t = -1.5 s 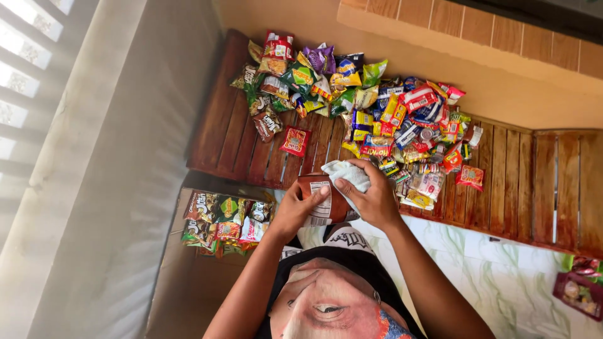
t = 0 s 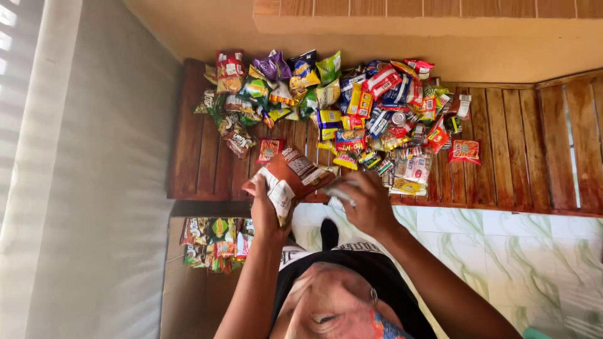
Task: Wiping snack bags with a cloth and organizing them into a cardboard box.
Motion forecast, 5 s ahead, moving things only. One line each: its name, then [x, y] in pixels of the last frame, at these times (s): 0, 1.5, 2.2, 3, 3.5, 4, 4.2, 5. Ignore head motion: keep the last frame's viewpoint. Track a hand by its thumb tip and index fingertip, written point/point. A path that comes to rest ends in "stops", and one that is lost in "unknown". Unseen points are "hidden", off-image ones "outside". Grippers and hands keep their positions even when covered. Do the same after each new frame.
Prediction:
white wiping cloth: [339, 193] [334, 174] [330, 163] [330, 159] [305, 156] [298, 181] [300, 167] [289, 181]
brown Mang Juan chicharron bag: [290, 179] [324, 209] [302, 191] [293, 184] [319, 191] [312, 210] [306, 210] [264, 211]
left hand: [259, 171]/[280, 161] [296, 194]/[312, 200] [272, 191]/[293, 174] [263, 185]/[280, 172] [291, 172]/[307, 177] [285, 195]/[300, 193] [279, 199]/[294, 199] [239, 211]/[242, 205]
right hand: [342, 195]/[333, 180] [328, 189]/[322, 173] [319, 167]/[330, 147] [331, 160]/[327, 143] [297, 161]/[303, 154] [289, 183]/[288, 176] [292, 166]/[296, 161] [255, 225]/[252, 202]

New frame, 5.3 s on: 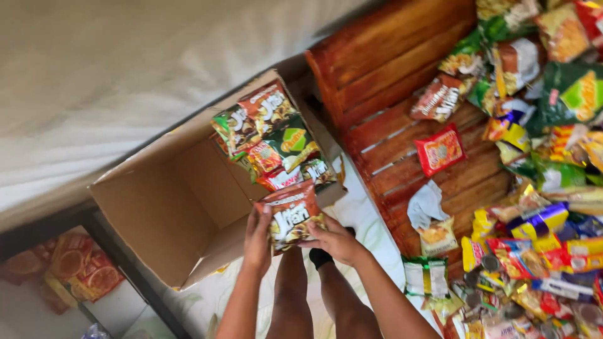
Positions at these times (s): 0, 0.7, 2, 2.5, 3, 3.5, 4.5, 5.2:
brown Mang Juan chicharron bag: [293, 216] [252, 193] [269, 183] stops
brown Mang Juan chicharron bag: [438, 98] [438, 98] [438, 98] [438, 98] [459, 112] [420, 221] [432, 235] [446, 244]
left hand: [265, 210]/[261, 204] [245, 193]/[244, 194] [236, 214]/[231, 210] [364, 213]/[364, 207] [434, 149]/[426, 153] [419, 195]/[418, 205] [440, 172]/[443, 183] [473, 212]/[476, 227]
right hand: [311, 223]/[305, 210] [252, 190]/[254, 172] [276, 207]/[275, 198] [442, 197]/[445, 190] [471, 115]/[493, 108] [453, 238]/[451, 229] [439, 268]/[435, 266] [488, 291]/[462, 275]

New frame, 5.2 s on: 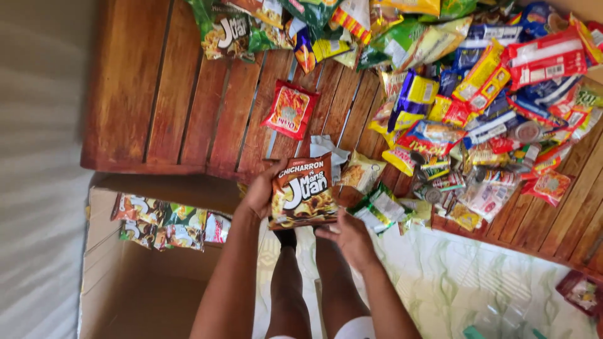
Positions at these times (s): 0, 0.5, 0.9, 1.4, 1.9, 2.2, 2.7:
white wiping cloth: [326, 152] [326, 152] [326, 152] [323, 149] [330, 210] [432, 238] outside
brown Mang Juan chicharron bag: [302, 192] [317, 196] [303, 196] [281, 201] [303, 211] [386, 286] [376, 266]
left hand: [285, 159]/[305, 165] [314, 212]/[307, 182] [304, 210]/[297, 187] [285, 209]/[276, 193] [330, 249]/[325, 205] outside/[401, 278] [413, 330]/[408, 293]
right hand: [345, 211]/[326, 209] [346, 167]/[340, 168] [350, 160]/[345, 162] [329, 163]/[319, 145] [320, 233]/[326, 198] [432, 242]/[428, 220] outside

